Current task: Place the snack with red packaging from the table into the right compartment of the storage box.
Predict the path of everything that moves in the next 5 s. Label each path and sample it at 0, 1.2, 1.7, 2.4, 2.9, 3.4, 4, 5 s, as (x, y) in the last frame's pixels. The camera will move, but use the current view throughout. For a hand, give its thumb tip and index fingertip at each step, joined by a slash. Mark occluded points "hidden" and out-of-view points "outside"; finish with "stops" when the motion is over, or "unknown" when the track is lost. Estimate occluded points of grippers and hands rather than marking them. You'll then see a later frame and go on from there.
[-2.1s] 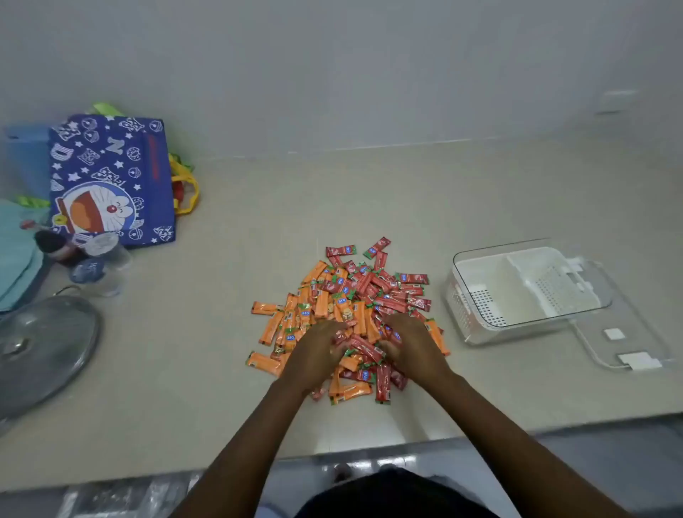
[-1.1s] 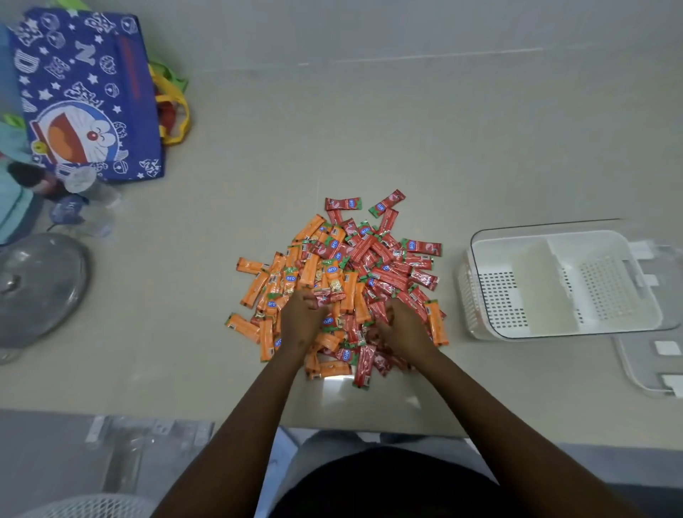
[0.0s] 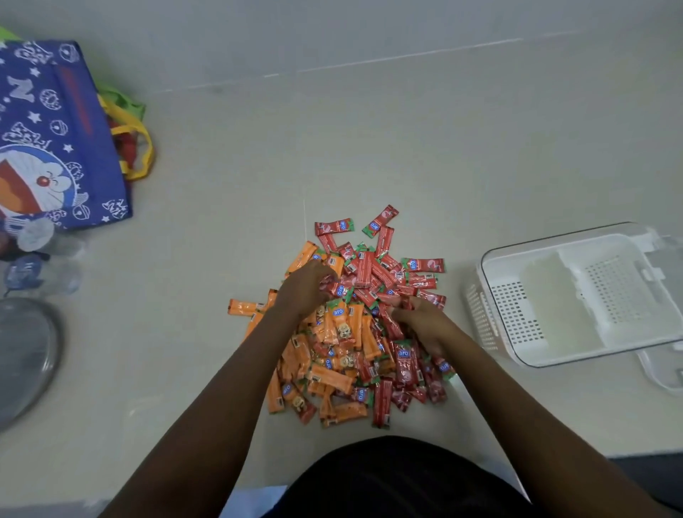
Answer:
bunch of red snack packets: (407, 307) (390, 297) (411, 292) (412, 297) (402, 261) (380, 258) (421, 271) (423, 333)
bunch of red snack packets: (328, 282) (344, 278) (331, 267) (353, 271) (337, 244) (325, 249) (358, 264) (338, 305)
left hand: (331, 298)/(334, 277) (354, 289)/(346, 269) (340, 266)/(340, 265) (366, 279)/(358, 272) (343, 252)/(348, 254) (340, 246)/(338, 265) (372, 274)/(348, 263) (366, 289)/(351, 279)
right hand: (388, 311)/(384, 305) (383, 307)/(387, 292) (391, 293)/(401, 292) (399, 306)/(400, 296) (394, 262)/(399, 263) (367, 268)/(379, 261) (403, 271)/(410, 265) (399, 316)/(404, 312)

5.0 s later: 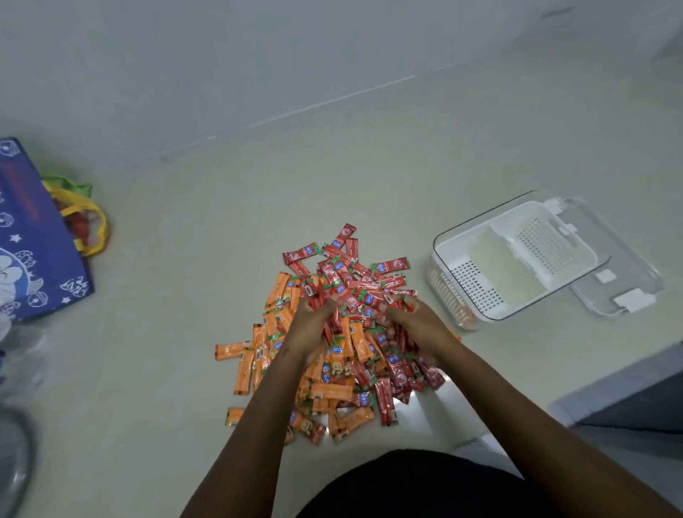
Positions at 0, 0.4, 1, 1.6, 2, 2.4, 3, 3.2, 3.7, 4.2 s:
bunch of red snack packets: (403, 318) (500, 297) (537, 253) (530, 271) (536, 266) stops
bunch of red snack packets: (323, 315) (402, 277) (501, 235) (490, 238) (521, 232) (534, 248) (528, 255) stops
left hand: (344, 292)/(329, 291) (418, 265)/(416, 269) (513, 221)/(513, 227) (500, 220)/(496, 224) (531, 217)/(534, 221) (546, 248)/(547, 250) (555, 228)/(554, 224) (511, 236)/(512, 232) (367, 321)/(366, 315) (364, 371)/(361, 359)
right hand: (379, 308)/(383, 306) (480, 274)/(482, 285) (525, 248)/(522, 251) (518, 264)/(520, 244) (576, 215)/(571, 201) (603, 201)/(594, 186) (592, 222)/(587, 205) (556, 232)/(550, 215) (398, 319)/(390, 299) (383, 375)/(395, 337)

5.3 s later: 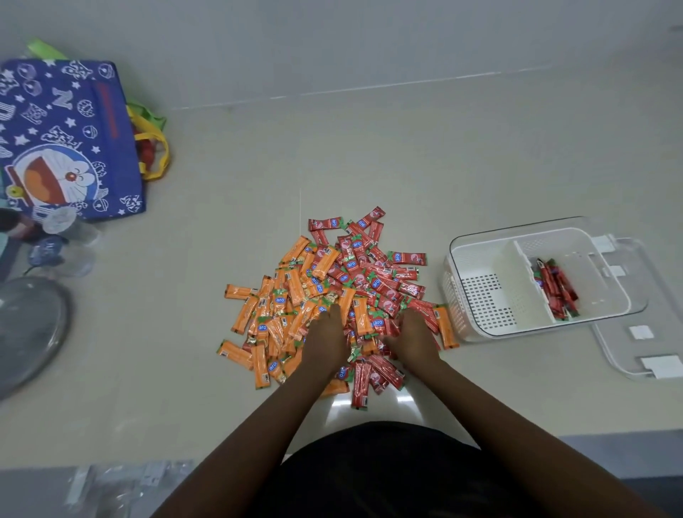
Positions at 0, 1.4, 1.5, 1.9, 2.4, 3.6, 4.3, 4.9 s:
bunch of red snack packets: (394, 326) (390, 321) (394, 331) (401, 347) (387, 353) (431, 370) (437, 346) (440, 351)
bunch of red snack packets: (347, 335) (335, 322) (341, 332) (358, 365) (352, 355) (381, 349) (403, 308) (415, 300)
left hand: (342, 341)/(338, 311) (344, 315)/(346, 309) (350, 326)/(352, 324) (372, 380)/(350, 363) (362, 356)/(358, 348) (390, 354)/(386, 351) (412, 316)/(409, 301) (410, 311)/(411, 297)
right hand: (379, 339)/(394, 323) (379, 331)/(383, 320) (384, 331)/(391, 319) (391, 363)/(397, 353) (378, 367)/(386, 349) (426, 377)/(430, 382) (424, 351)/(439, 341) (427, 363)/(440, 345)

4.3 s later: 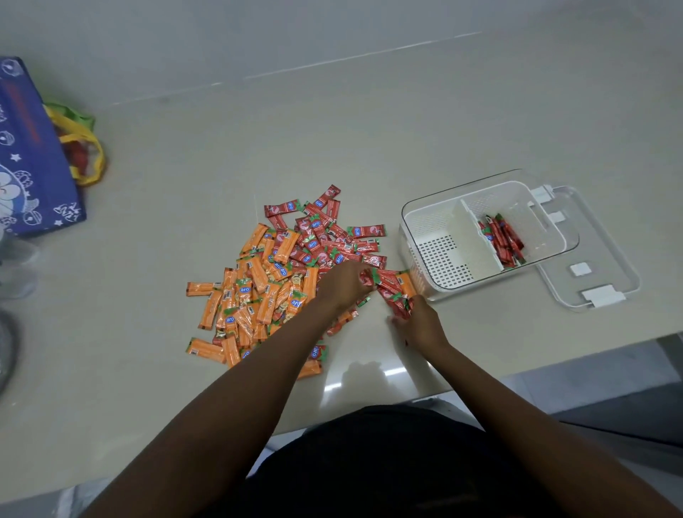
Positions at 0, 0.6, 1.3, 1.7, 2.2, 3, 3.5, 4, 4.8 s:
bunch of red snack packets: (402, 310) (404, 314) (389, 303) (378, 302) (398, 293) (502, 221) (488, 238) (511, 244) (511, 244)
bunch of red snack packets: (366, 279) (376, 271) (356, 266) (330, 289) (331, 259) (457, 208) (448, 218) (487, 209) (508, 239)
left hand: (375, 285)/(371, 271) (374, 281)/(374, 267) (371, 265)/(365, 258) (350, 283)/(343, 283) (344, 233)/(327, 248) (502, 180)/(493, 206) (487, 180)/(475, 203) (524, 182)/(518, 197) (523, 219)/(519, 218)
right hand: (391, 317)/(404, 305) (395, 327)/(405, 308) (393, 318)/(393, 300) (382, 313)/(387, 302) (392, 294)/(394, 286) (496, 218)/(498, 216) (484, 243)/(493, 233) (565, 179)/(559, 175) (561, 194)/(560, 180)

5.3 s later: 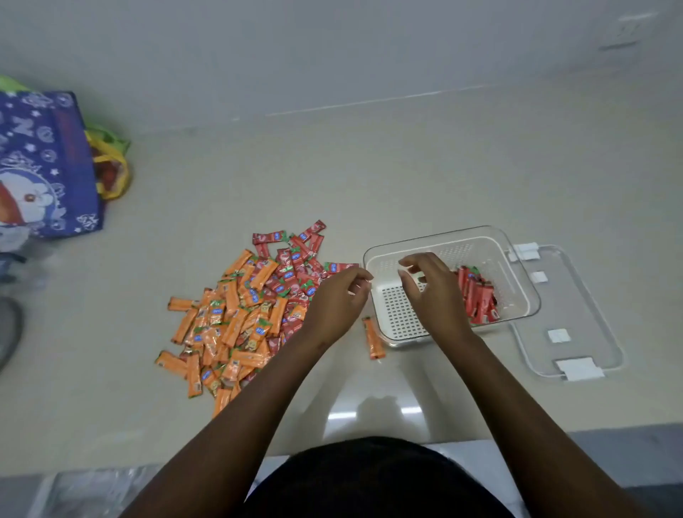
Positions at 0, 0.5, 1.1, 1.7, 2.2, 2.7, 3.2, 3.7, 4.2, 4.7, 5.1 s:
bunch of red snack packets: hidden hidden (287, 318) (311, 311) (332, 297) (334, 300) (332, 303) (327, 279) (314, 296) (323, 303) (321, 296)
bunch of red snack packets: hidden hidden hidden hidden (263, 348) (268, 286) (255, 277) (290, 274) (280, 259) (282, 258) (260, 249)
left hand: (365, 284)/(371, 278) (254, 335)/(259, 328) (243, 340)/(250, 332) (274, 347)/(265, 334) (259, 337)/(266, 345) (268, 279)/(274, 279) (262, 262)/(264, 274) (278, 288)/(295, 283) (280, 265)/(276, 268) (292, 262)/(276, 263) (269, 244)/(270, 246)
right hand: (403, 273)/(401, 265) (289, 331)/(290, 323) (285, 331)/(291, 318) (292, 311)/(300, 314) (330, 297)/(329, 294) (330, 302)/(339, 303) (320, 298)/(317, 299) (312, 276)/(320, 280) (304, 307)/(312, 291) (312, 318)/(324, 302) (320, 309)/(325, 309)

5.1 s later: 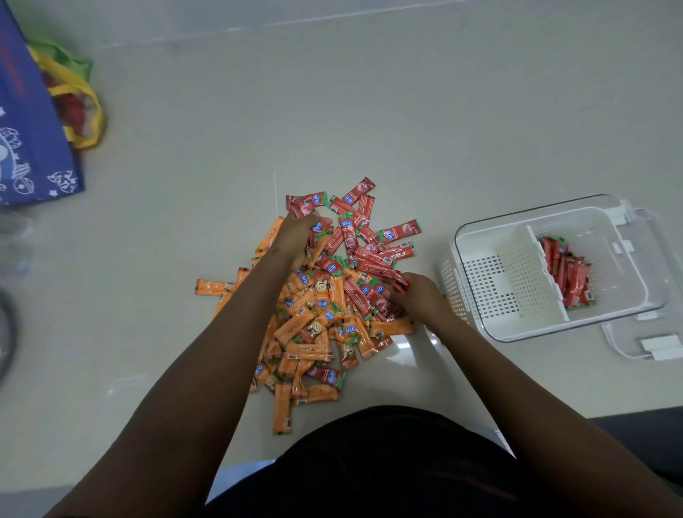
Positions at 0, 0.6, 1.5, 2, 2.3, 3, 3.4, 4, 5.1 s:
bunch of red snack packets: (384, 274) (377, 270) (408, 287) (415, 291) (400, 302) (380, 280) (368, 281) (407, 267) (396, 280)
bunch of red snack packets: (309, 219) (323, 252) (372, 243) (372, 251) (355, 233) (305, 258) (286, 258) (361, 243) (305, 268)
left hand: (322, 213)/(319, 214) (331, 262)/(329, 251) (374, 252)/(374, 246) (374, 268)/(374, 249) (362, 232)/(356, 224) (310, 249)/(319, 237) (297, 245)/(298, 244) (365, 261)/(357, 227) (324, 264)/(329, 260)
right hand: (387, 290)/(389, 288) (362, 294)/(378, 279) (400, 286)/(395, 283) (403, 286)/(398, 285) (379, 309)/(390, 312) (370, 292)/(376, 284) (358, 294)/(367, 298) (396, 275)/(400, 276) (375, 285)/(381, 292)

